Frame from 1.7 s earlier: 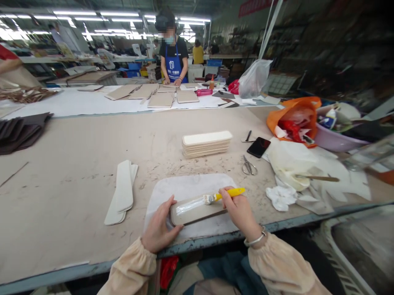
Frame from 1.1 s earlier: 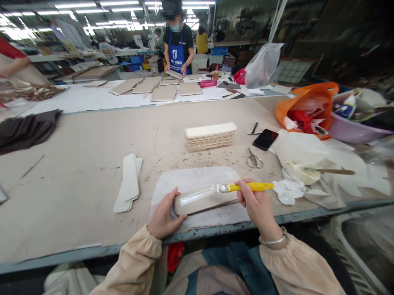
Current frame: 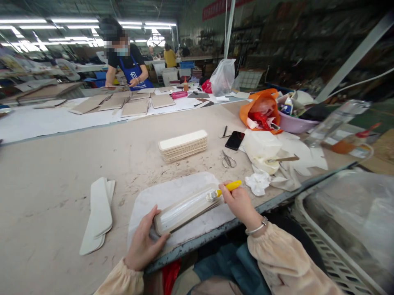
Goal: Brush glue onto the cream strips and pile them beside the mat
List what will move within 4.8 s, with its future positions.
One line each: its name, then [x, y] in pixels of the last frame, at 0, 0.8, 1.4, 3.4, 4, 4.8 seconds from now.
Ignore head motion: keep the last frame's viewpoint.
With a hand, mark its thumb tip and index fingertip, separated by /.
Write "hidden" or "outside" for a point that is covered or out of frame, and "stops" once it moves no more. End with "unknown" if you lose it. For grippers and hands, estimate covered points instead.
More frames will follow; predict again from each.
yellow-handled glue brush: [224, 190] [225, 188] [199, 199] [250, 176] [239, 177] [226, 183]
thin cream strip: [100, 206] [100, 206] [100, 206] [98, 205] [136, 213] [190, 202]
left hand: [165, 231]/[157, 207] [166, 231]/[157, 207] [166, 231]/[157, 207] [106, 217]/[97, 224] [111, 221]/[117, 217] [163, 214]/[161, 209]
right hand: [221, 185]/[222, 197] [221, 186]/[221, 197] [199, 193]/[202, 209] [247, 173]/[243, 178] [235, 180]/[231, 177] [217, 188]/[222, 185]

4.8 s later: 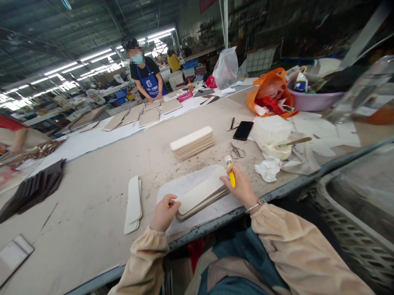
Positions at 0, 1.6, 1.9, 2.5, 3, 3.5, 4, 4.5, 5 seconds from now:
yellow-handled glue brush: [231, 172] [230, 171] [238, 167] [250, 165] [257, 163] [253, 164] [253, 163] [253, 164] [239, 147]
beige rounded panel: [203, 199] [203, 196] [206, 193] [235, 203] [242, 204] [239, 207] [237, 204] [235, 207] [204, 182]
thin cream strip: [201, 192] [201, 193] [205, 192] [232, 203] [239, 203] [236, 207] [234, 204] [233, 207] [204, 183]
left hand: [179, 202]/[177, 199] [181, 198]/[179, 189] [205, 190]/[203, 192] [230, 194]/[229, 193] [237, 221]/[237, 219] [236, 230]/[235, 228] [234, 231]/[232, 223] [231, 232]/[231, 225] [191, 198]/[192, 195]
right hand: [222, 177]/[227, 175] [221, 179]/[228, 174] [227, 173]/[235, 169] [239, 170]/[247, 167] [246, 167]/[254, 164] [243, 169]/[250, 166] [243, 167]/[250, 165] [243, 167]/[250, 165] [227, 152]/[235, 149]

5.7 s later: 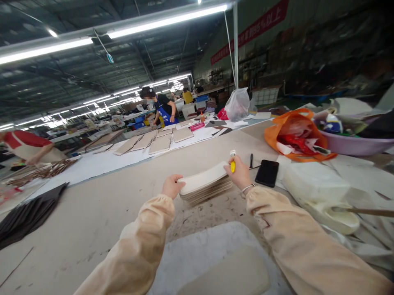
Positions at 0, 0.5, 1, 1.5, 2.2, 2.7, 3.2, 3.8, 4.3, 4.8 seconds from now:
yellow-handled glue brush: [233, 161] [262, 186] outside outside [269, 264] outside outside outside [253, 292] outside
left hand: [184, 184]/[183, 179] [178, 238]/[174, 219] outside/[177, 294] outside/[173, 289] outside/[176, 290] outside/[172, 290] outside/[171, 290] outside/[173, 289] outside/[174, 287] outside/[175, 286]
right hand: [226, 166]/[229, 163] [256, 190]/[258, 186] outside outside [266, 262]/[265, 265] outside outside outside [251, 294]/[250, 291] outside

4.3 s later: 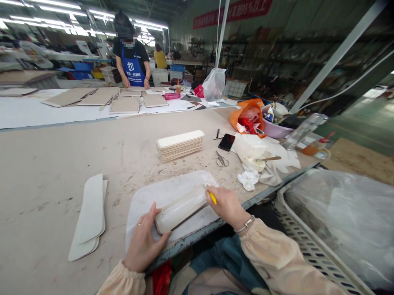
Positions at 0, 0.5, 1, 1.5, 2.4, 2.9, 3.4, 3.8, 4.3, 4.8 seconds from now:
yellow-handled glue brush: [211, 195] [206, 207] [204, 210] [182, 221] [190, 211] [219, 199] [243, 188] [244, 188] [245, 184] [238, 190]
thin cream strip: [92, 207] [92, 207] [92, 207] [92, 207] [92, 207] [92, 207] [93, 205] [90, 203] [96, 210] [200, 227]
left hand: [166, 229]/[155, 203] [166, 229]/[156, 204] [166, 229]/[156, 204] [167, 229]/[156, 204] [166, 230]/[157, 204] [162, 231]/[149, 209] [101, 224]/[89, 230] [89, 226]/[90, 236] [79, 230]/[78, 226] [182, 237]/[180, 238]
right hand: [209, 195]/[208, 196] [203, 210]/[202, 209] [202, 213]/[201, 213] [180, 225]/[177, 224] [191, 211]/[187, 213] unknown

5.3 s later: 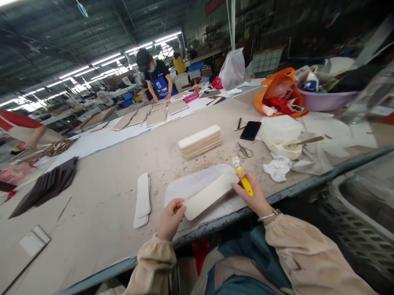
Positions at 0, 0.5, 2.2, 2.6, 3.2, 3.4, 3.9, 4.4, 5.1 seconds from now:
yellow-handled glue brush: [243, 177] [236, 177] [244, 165] [241, 155] [244, 156] stops
beige rounded panel: [211, 198] [211, 198] [208, 191] [230, 205] [238, 199] [239, 201] [242, 200] [239, 201] [240, 197]
thin cream strip: [210, 194] [208, 195] [205, 190] [229, 205] [237, 200] [238, 201] [241, 200] [239, 201] [239, 197]
left hand: [185, 207]/[184, 202] [185, 202]/[183, 199] [185, 205]/[180, 201] [225, 220]/[230, 222] [241, 214]/[241, 214] [240, 216]/[241, 215] [248, 228]/[246, 218] [243, 227]/[241, 219] [243, 225]/[243, 217]
right hand: [234, 185]/[239, 179] [232, 186]/[233, 179] [233, 170]/[241, 167] [233, 159]/[238, 157] [236, 162]/[241, 159] stops

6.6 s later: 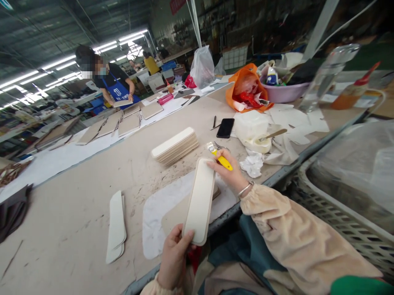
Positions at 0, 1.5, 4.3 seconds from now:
yellow-handled glue brush: [220, 157] [206, 136] [273, 129]
thin cream strip: [200, 202] [167, 141] [167, 141]
left hand: [194, 229]/[194, 227] [144, 182]/[144, 177] unknown
right hand: [211, 164]/[218, 160] [200, 143]/[204, 138] [264, 131]/[267, 139]

